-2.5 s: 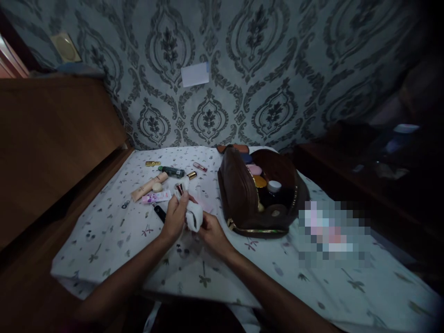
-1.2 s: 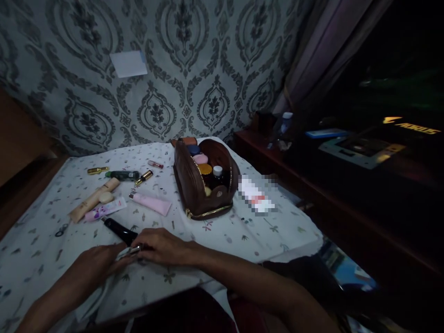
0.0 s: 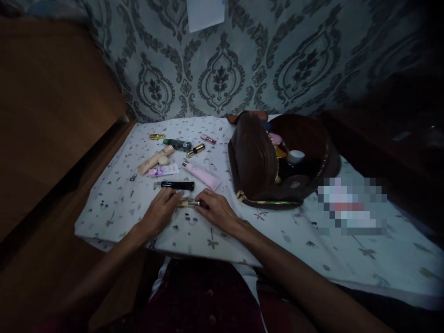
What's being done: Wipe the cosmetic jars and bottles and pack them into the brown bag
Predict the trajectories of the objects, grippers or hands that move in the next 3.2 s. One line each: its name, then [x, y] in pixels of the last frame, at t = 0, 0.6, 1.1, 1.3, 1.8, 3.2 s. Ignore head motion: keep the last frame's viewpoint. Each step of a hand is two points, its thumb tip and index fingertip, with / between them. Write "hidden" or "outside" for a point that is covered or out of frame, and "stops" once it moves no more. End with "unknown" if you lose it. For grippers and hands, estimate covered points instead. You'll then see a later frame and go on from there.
white wiping cloth: hidden [160, 194] [175, 201] [159, 199] [185, 197] [171, 199]
beige tube with metallic cap: [189, 203] [182, 203] [185, 204] [181, 203] [176, 200] [182, 203]

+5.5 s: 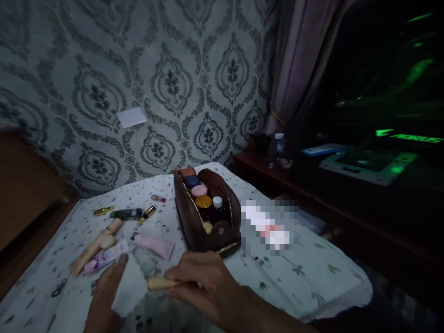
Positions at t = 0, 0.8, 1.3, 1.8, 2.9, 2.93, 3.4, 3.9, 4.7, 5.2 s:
white wiping cloth: hidden [162, 269] hidden hidden [117, 281] [120, 279] [113, 285] [105, 267] [109, 259] [143, 282]
beige tube with metallic cap: [163, 282] [208, 174] [190, 179] hidden hidden hidden hidden hidden hidden hidden
black tube with silver cap: [119, 273] [119, 273] [119, 273] [119, 273] [127, 268] [127, 268] [126, 279] [130, 277] [129, 278] [124, 254]
right hand: [163, 300]/[158, 290] [213, 168]/[210, 181] [191, 180]/[190, 183] [191, 183]/[191, 181] [138, 269]/[131, 264] [138, 270]/[131, 265] [137, 277]/[141, 285] [137, 281]/[139, 289] [137, 284]/[144, 293] [152, 286]/[150, 295]

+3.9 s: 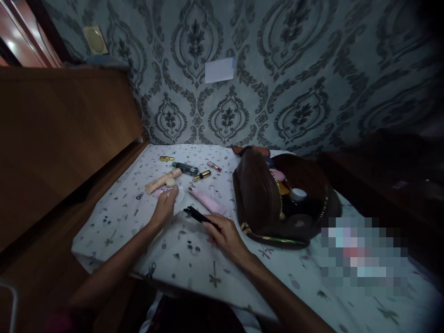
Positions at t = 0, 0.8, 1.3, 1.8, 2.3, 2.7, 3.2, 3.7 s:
white wiping cloth: [179, 200] [184, 196] [210, 226] [195, 222] [178, 225] [188, 239] [191, 230] [210, 248]
black tube with silver cap: [198, 216] [199, 217] [198, 198] [206, 218] [202, 216] [208, 217] [214, 218] [213, 210]
left hand: [180, 186]/[180, 200] [182, 180]/[183, 185] [211, 208]/[207, 211] [200, 224]/[196, 219] [183, 216]/[183, 212] [198, 225]/[193, 228] [192, 207]/[184, 223] [215, 215]/[215, 215]
right hand: [202, 222]/[199, 227] [203, 224]/[204, 232] [210, 231]/[209, 236] [215, 210]/[212, 211] [219, 208]/[219, 218] [214, 216]/[210, 210] [209, 218]/[204, 208] [209, 227]/[204, 223]

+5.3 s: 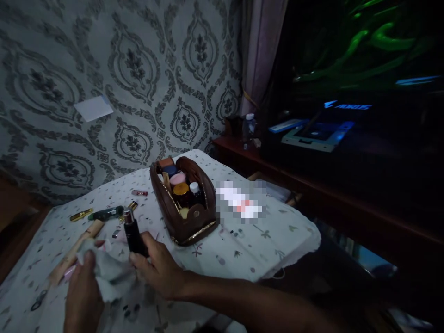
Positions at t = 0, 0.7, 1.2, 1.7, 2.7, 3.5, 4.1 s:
white wiping cloth: hidden hidden [81, 270] [68, 310] [83, 299] [148, 252] [147, 253]
black tube with silver cap: [135, 237] [119, 268] [123, 254] [122, 263] [114, 272] [167, 168] [162, 169]
right hand: [129, 259]/[135, 256] [119, 281]/[121, 266] [129, 261]/[129, 252] [128, 266]/[126, 260] [134, 265]/[132, 264] [164, 173]/[162, 169] [162, 174]/[159, 168]

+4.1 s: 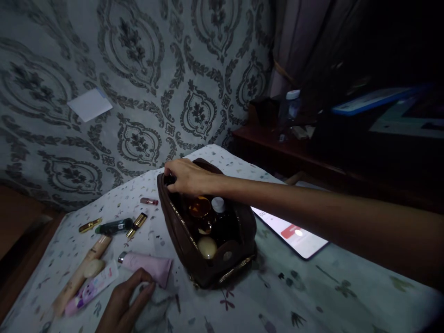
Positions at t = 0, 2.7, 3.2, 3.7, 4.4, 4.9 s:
white wiping cloth: [154, 303] hidden [105, 304] [76, 286] [108, 311] outside
pink tube with silver cap: [146, 266] [125, 290] [124, 294] [114, 307] [112, 279] [99, 319]
right hand: [171, 187]/[166, 179] [117, 317]/[114, 287] [113, 323]/[115, 287] outside/[121, 329] [112, 323]/[129, 326] outside

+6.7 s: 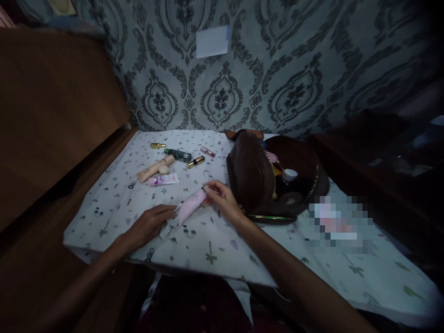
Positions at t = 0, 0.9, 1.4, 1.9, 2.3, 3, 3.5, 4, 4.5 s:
white wiping cloth: [169, 224] [157, 210] [166, 196] [152, 177] [169, 178] [173, 184] [169, 182] [192, 194] [191, 209]
pink tube with silver cap: [191, 204] [187, 201] [189, 192] [178, 191] [186, 190] [184, 184] [180, 187] [194, 171] [214, 191]
left hand: [164, 218]/[179, 215] [164, 203]/[166, 194] [169, 191]/[170, 187] [152, 171]/[152, 171] [171, 171]/[172, 173] [185, 176]/[185, 181] [167, 161]/[171, 168] [205, 189]/[204, 190] [197, 212]/[194, 195]
right hand: [204, 188]/[205, 187] [206, 188]/[206, 184] [205, 189]/[205, 185] [190, 206]/[191, 195] [188, 208]/[189, 196] [189, 207]/[188, 193] [192, 204]/[188, 204] [200, 192]/[199, 197] [204, 191]/[200, 190]

